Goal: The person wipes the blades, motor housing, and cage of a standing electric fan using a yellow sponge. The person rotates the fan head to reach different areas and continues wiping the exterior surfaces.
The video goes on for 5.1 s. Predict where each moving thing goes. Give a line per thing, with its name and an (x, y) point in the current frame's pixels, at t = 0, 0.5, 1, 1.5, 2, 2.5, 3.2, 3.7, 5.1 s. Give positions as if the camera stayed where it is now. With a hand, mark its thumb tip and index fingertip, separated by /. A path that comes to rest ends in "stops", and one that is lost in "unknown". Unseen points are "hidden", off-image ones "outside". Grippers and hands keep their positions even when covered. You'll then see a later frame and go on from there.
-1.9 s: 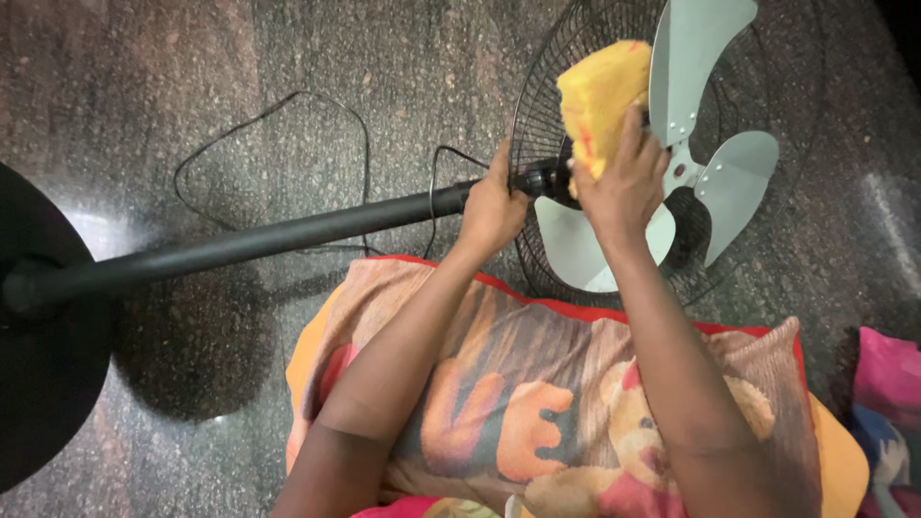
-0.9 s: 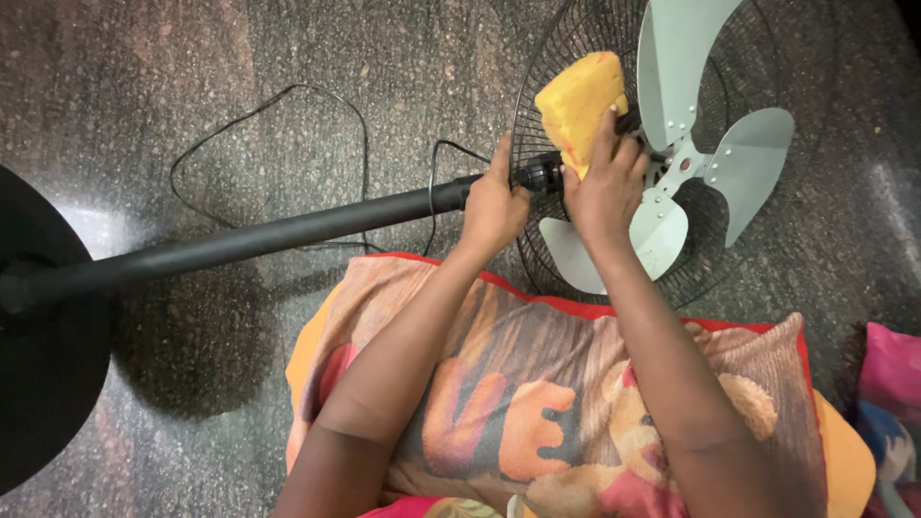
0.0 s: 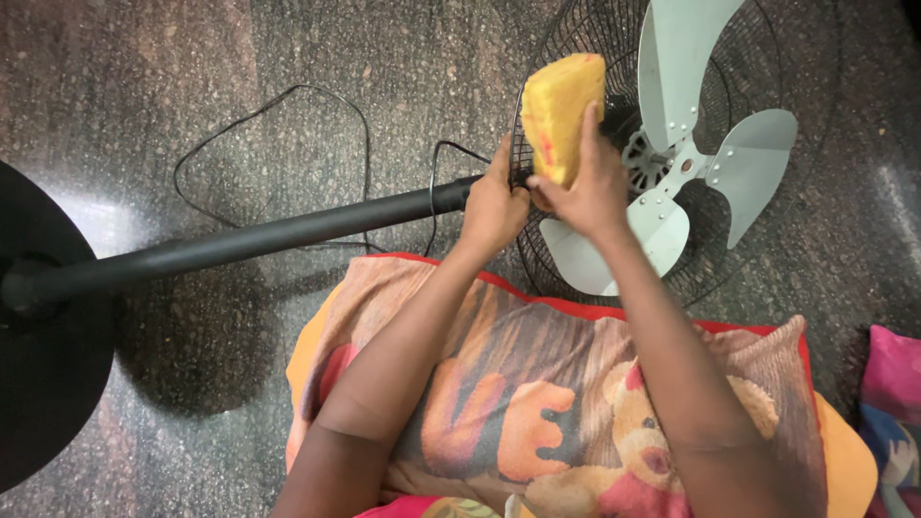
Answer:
yellow sponge: (560, 111) (556, 120) (555, 140) (668, 181) (691, 273) (656, 219) (693, 272) (677, 243) (563, 181)
left hand: (518, 191)/(501, 134) (515, 192)/(500, 134) (515, 195)/(499, 136) (515, 193)/(505, 131) (525, 186)/(502, 128) (533, 181)/(504, 133) (545, 187)/(501, 136) (531, 188)/(499, 137) (533, 159)/(504, 139)
right hand: (539, 179)/(602, 102) (572, 173)/(559, 122) (574, 190)/(554, 145) (710, 218)/(688, 179) (708, 287)/(686, 267) (672, 251)/(659, 213) (713, 289)/(683, 259) (695, 264)/(671, 220) (573, 234)/(567, 180)

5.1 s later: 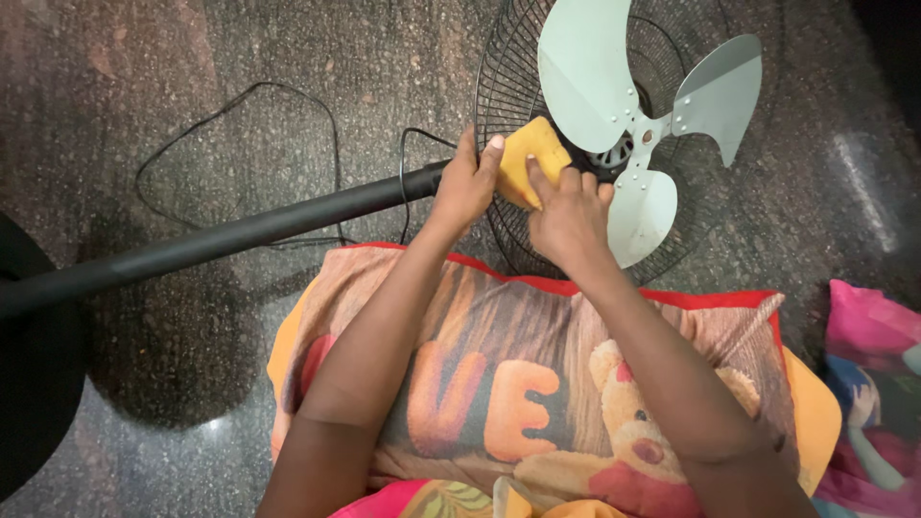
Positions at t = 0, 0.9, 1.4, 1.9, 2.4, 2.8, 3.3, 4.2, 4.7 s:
yellow sponge: (530, 158) (690, 210) (670, 209) (648, 199) (544, 179) (526, 201) (550, 189) (563, 188) (561, 190)
black standing fan with pale blades: (527, 150) (532, 151) (526, 154) (520, 156) (508, 159) stops
left hand: (498, 137)/(469, 121) (501, 150)/(479, 123) (498, 151)/(448, 106) (486, 168)/(459, 112) (467, 135)/(486, 145) (465, 136)/(486, 147) (473, 130)/(474, 128) (493, 196)/(463, 147) (484, 196)/(484, 149)
right hand: (544, 210)/(534, 157) (689, 217)/(692, 204) (679, 213)/(664, 201) (658, 212)/(645, 180) (551, 192)/(546, 165) (542, 204)/(525, 194) (572, 186)/(555, 183) stops

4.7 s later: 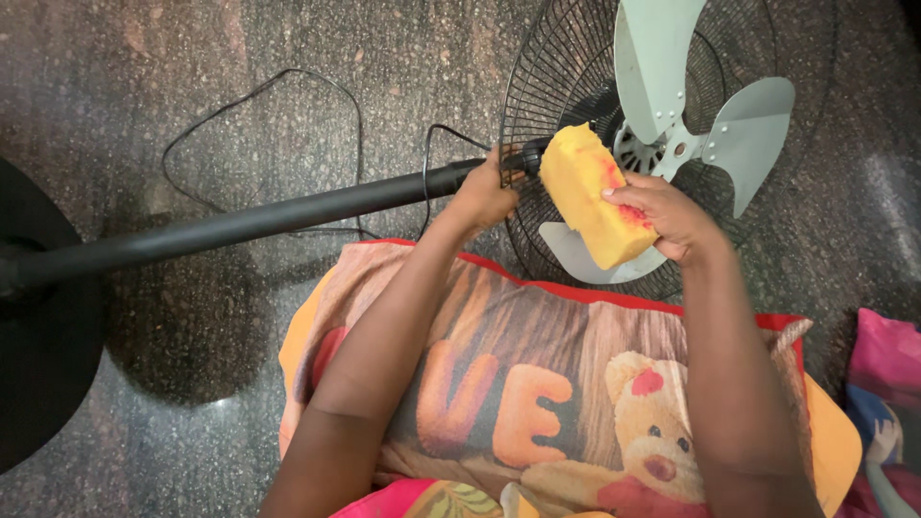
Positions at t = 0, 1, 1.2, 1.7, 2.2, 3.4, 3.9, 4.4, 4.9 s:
yellow sponge: (593, 194) (615, 181) (614, 182) (615, 177) (609, 169) (592, 122) (675, 185) (721, 240) (696, 223)
black standing fan with pale blades: (540, 154) (552, 156) (551, 155) (552, 154) (553, 154) (555, 153) (556, 156) (572, 155) (576, 148)
left hand: (513, 195)/(517, 147) (514, 213)/(526, 158) (511, 215)/(523, 158) (526, 210)/(517, 166) (530, 185)/(513, 150) (525, 178)/(508, 146) (525, 170)/(500, 134) (555, 153)/(554, 117) (558, 161)/(564, 135)
right hand: (610, 194)/(593, 186) (627, 187)/(620, 180) (627, 189)/(614, 175) (624, 188)/(613, 164) (615, 186)/(608, 152) (598, 144)/(602, 101) (691, 197)/(685, 153) (725, 230)/(719, 230) (711, 219)/(696, 211)

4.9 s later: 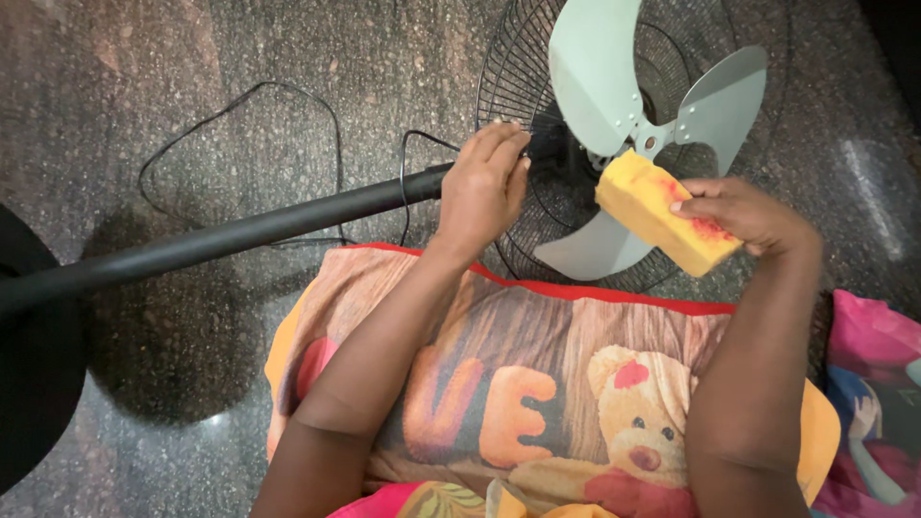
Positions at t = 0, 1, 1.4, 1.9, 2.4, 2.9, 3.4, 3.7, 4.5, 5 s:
yellow sponge: (665, 213) (583, 189) (572, 191) (541, 171) (547, 185) (562, 153) (637, 146) (614, 187) (612, 154) (614, 171)
black standing fan with pale blades: (538, 147) (523, 151) (522, 153) (517, 153) (516, 152) (517, 159) stops
left hand: (522, 160)/(525, 135) (488, 153)/(471, 124) stops
right hand: (678, 209)/(665, 202) (584, 187)/(582, 186) (575, 199)/(587, 180) (546, 210)/(550, 164) (557, 216)/(556, 173) (569, 180)/(579, 132) (659, 157)/(665, 109) (625, 194)/(627, 138) (608, 173)/(621, 111) (628, 188)/(613, 148)

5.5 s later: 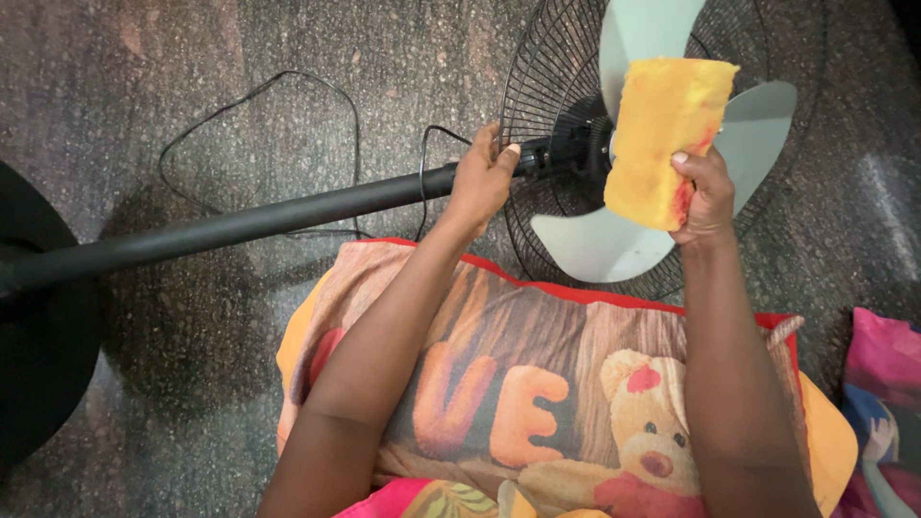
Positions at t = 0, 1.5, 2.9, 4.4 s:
yellow sponge: (666, 138) (576, 113) (552, 148) (525, 169)
left hand: (515, 149)/(499, 124) (509, 166)/(493, 120) (513, 167)/(496, 112) (494, 122)/(514, 128)
right hand: (678, 161)/(662, 118) (552, 156)/(577, 108) (583, 160)/(578, 134) (542, 165)/(539, 137)

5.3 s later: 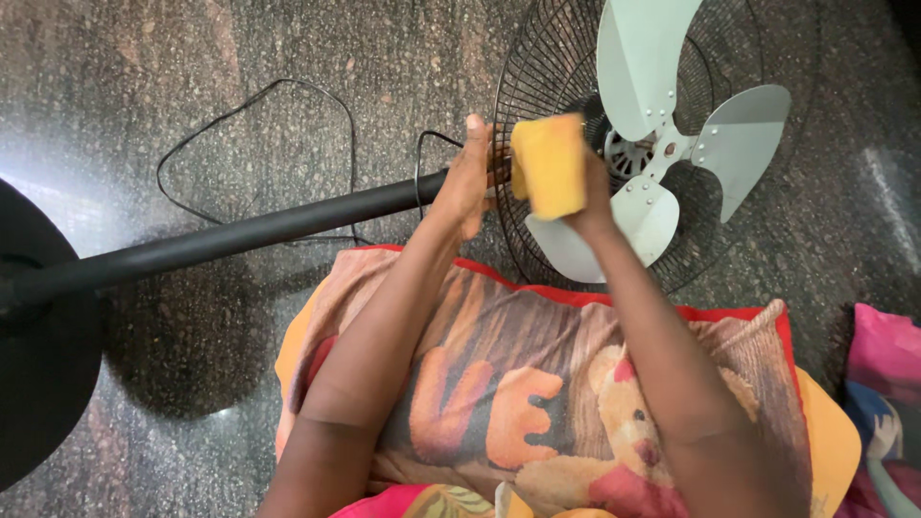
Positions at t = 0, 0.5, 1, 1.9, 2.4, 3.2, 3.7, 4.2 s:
yellow sponge: (550, 165) (526, 178) (707, 158) (752, 180) (674, 232) (740, 255) (587, 123) (536, 138)
black standing fan with pale blades: (540, 163) (548, 159) (548, 157) (568, 171) (568, 171) (568, 171) (555, 164) (540, 155)
teddy bear LOVE pillow: (531, 387) (531, 387) (531, 387) (531, 387) (551, 407) (557, 420) (527, 415) (527, 415)
left hand: (472, 125)/(494, 134) (488, 126)/(532, 135) (518, 145)/(510, 119) (557, 210)/(531, 189) (564, 321)/(515, 302) (570, 317)/(530, 304) (514, 108)/(494, 103) (497, 130)/(518, 132)
right hand: (536, 181)/(547, 150) (518, 178)/(527, 145) (690, 206)/(689, 169) (731, 184)/(715, 178) (653, 258)/(638, 263) (697, 287)/(716, 270) (589, 167)/(609, 117) (537, 178)/(553, 160)

